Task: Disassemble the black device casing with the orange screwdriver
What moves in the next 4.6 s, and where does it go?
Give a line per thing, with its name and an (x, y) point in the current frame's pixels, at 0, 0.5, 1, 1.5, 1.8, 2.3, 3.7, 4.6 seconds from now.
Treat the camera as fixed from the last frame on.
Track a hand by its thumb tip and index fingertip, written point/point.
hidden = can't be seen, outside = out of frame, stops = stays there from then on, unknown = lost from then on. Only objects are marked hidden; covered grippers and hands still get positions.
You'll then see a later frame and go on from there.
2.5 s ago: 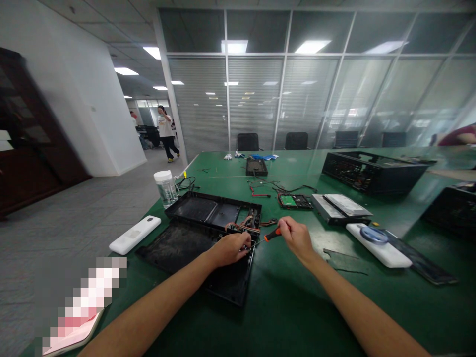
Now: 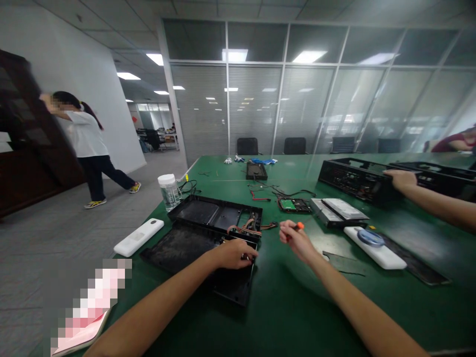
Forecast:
orange-handled screwdriver: (298, 227) outside (279, 303) (284, 255) (286, 237) (279, 237) (280, 234) (276, 236)
black casing panel with small circuit board: (195, 258) (223, 274) (236, 262) (230, 229) (228, 215) stops
black casing tray with ribbon cables: (216, 216) (218, 214) (217, 216) (223, 262) (210, 263) (205, 256) (206, 251) (204, 251)
left hand: (250, 265)/(260, 259) (225, 232)/(228, 228) (230, 236)/(234, 231) (220, 294)/(224, 297) (215, 298)/(218, 301) (225, 245)/(231, 242) (253, 246)/(259, 248) (253, 247)/(256, 248)
right hand: (283, 226)/(285, 230) (270, 344)/(270, 330) (285, 300)/(281, 297) unknown

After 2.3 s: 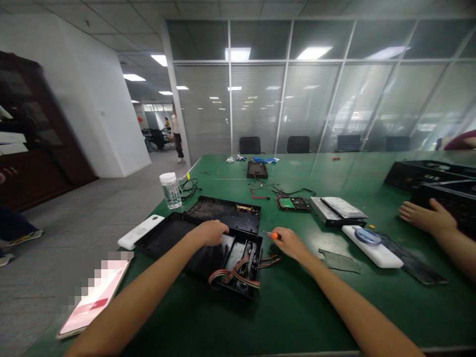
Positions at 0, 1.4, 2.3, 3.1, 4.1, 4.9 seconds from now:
orange-handled screwdriver: (274, 235) (275, 232) (270, 233) (270, 233) (255, 225) (257, 225)
left hand: (220, 241)/(226, 239) (248, 243)/(254, 245) stops
right hand: (271, 237)/(273, 241) (272, 236)/(273, 234) (281, 224)/(280, 230) (281, 223)/(280, 229) (253, 211)/(259, 214) (257, 213)/(265, 220)

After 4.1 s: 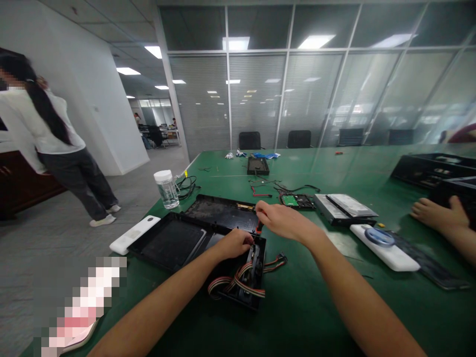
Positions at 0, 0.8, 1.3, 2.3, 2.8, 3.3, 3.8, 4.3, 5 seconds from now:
orange-handled screwdriver: (259, 228) (261, 228) (302, 230) (271, 315) (277, 270) (281, 241) (276, 248) stops
black casing panel with small circuit board: (223, 212) (223, 212) (223, 212) (227, 204) (207, 264) (197, 251) stops
black casing tray with ribbon cables: (199, 251) (199, 252) (198, 249) (221, 257) (215, 212) stops
left hand: (249, 247)/(254, 248) (250, 247)/(254, 248) (225, 249)/(225, 245) (233, 230)/(235, 226) (208, 305)/(210, 302) (201, 282)/(208, 280) (246, 250)/(243, 250) (243, 248)/(242, 248) (243, 245)/(243, 247)
right hand: (256, 212)/(263, 215) (261, 215)/(270, 222) (292, 247)/(290, 242) (282, 317)/(272, 302) (263, 240)/(251, 227) (290, 242)/(282, 238) (286, 248)/(273, 237) (286, 247)/(275, 241) (287, 247)/(277, 242)

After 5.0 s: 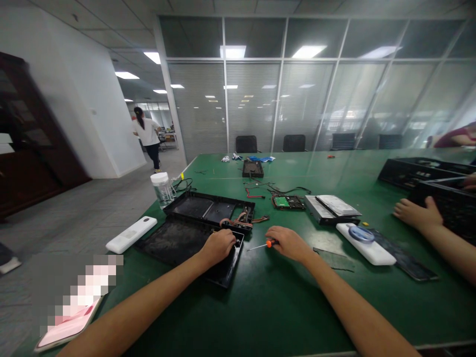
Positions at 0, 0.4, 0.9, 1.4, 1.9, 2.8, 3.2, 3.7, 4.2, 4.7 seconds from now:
orange-handled screwdriver: (269, 244) (270, 241) (270, 240) (273, 238) (284, 219) (261, 234) (257, 235) (242, 223) stops
left hand: (235, 243)/(234, 245) (235, 254)/(237, 255) (231, 252)/(231, 252) (233, 245)/(232, 249) (237, 243)/(237, 246) (236, 245)/(242, 225) (236, 245)/(244, 226) (235, 245)/(243, 227) (235, 244)/(243, 228) (235, 245)/(243, 232)
right hand: (275, 244)/(266, 240) (276, 242)/(267, 238) (275, 242)/(267, 239) (271, 241)/(268, 239) (279, 221)/(276, 227) (269, 228)/(270, 232) (263, 229)/(264, 231) (238, 210)/(246, 215) (239, 214)/(248, 216) (243, 207)/(250, 213)

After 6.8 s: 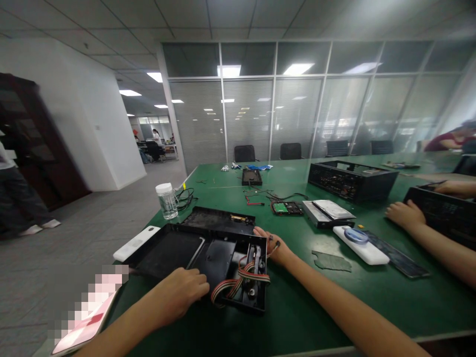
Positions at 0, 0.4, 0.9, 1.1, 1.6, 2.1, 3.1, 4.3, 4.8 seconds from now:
orange-handled screwdriver: hidden (272, 230) (267, 237) (264, 238) (260, 241) (258, 243) (250, 240) (247, 240) (266, 222)
left hand: (198, 295)/(201, 301) (197, 299)/(199, 297) (219, 245)/(224, 248) (222, 245)/(222, 248) (228, 248)/(227, 251) (229, 249)/(227, 252) (230, 249)/(231, 243) (228, 243)/(231, 238) (239, 240)/(243, 242)
right hand: (266, 243)/(258, 234) (273, 235)/(271, 233) (264, 242)/(266, 244) (261, 244)/(262, 247) (258, 247)/(259, 250) (257, 249)/(259, 252) (257, 241)/(255, 241) (252, 244)/(249, 240) (276, 225)/(274, 225)

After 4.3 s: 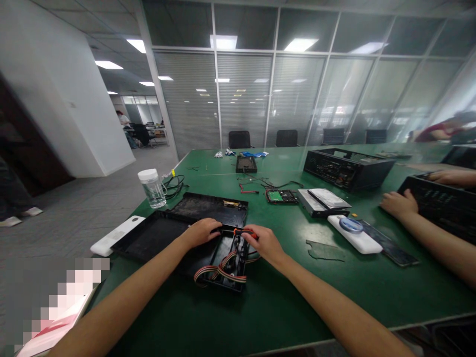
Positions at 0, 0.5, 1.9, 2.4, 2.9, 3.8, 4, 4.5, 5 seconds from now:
orange-handled screwdriver: (239, 231) (260, 212) (257, 229) (256, 228) (250, 226) (240, 219) (238, 220) (274, 204) (234, 315)
left hand: (219, 234)/(223, 228) (231, 231)/(235, 232) (235, 238)/(241, 238) (236, 238)/(240, 238) (236, 239)/(241, 239) (235, 238)/(239, 240) (234, 239)/(239, 240) (222, 231)/(224, 233) (215, 224)/(214, 223)
right hand: (244, 236)/(242, 231) (271, 216)/(268, 215) (267, 222)/(267, 226) (265, 221)/(265, 225) (252, 217)/(260, 221) (233, 206)/(247, 211) (234, 207)/(244, 209) (282, 207)/(278, 211) (241, 308)/(233, 291)

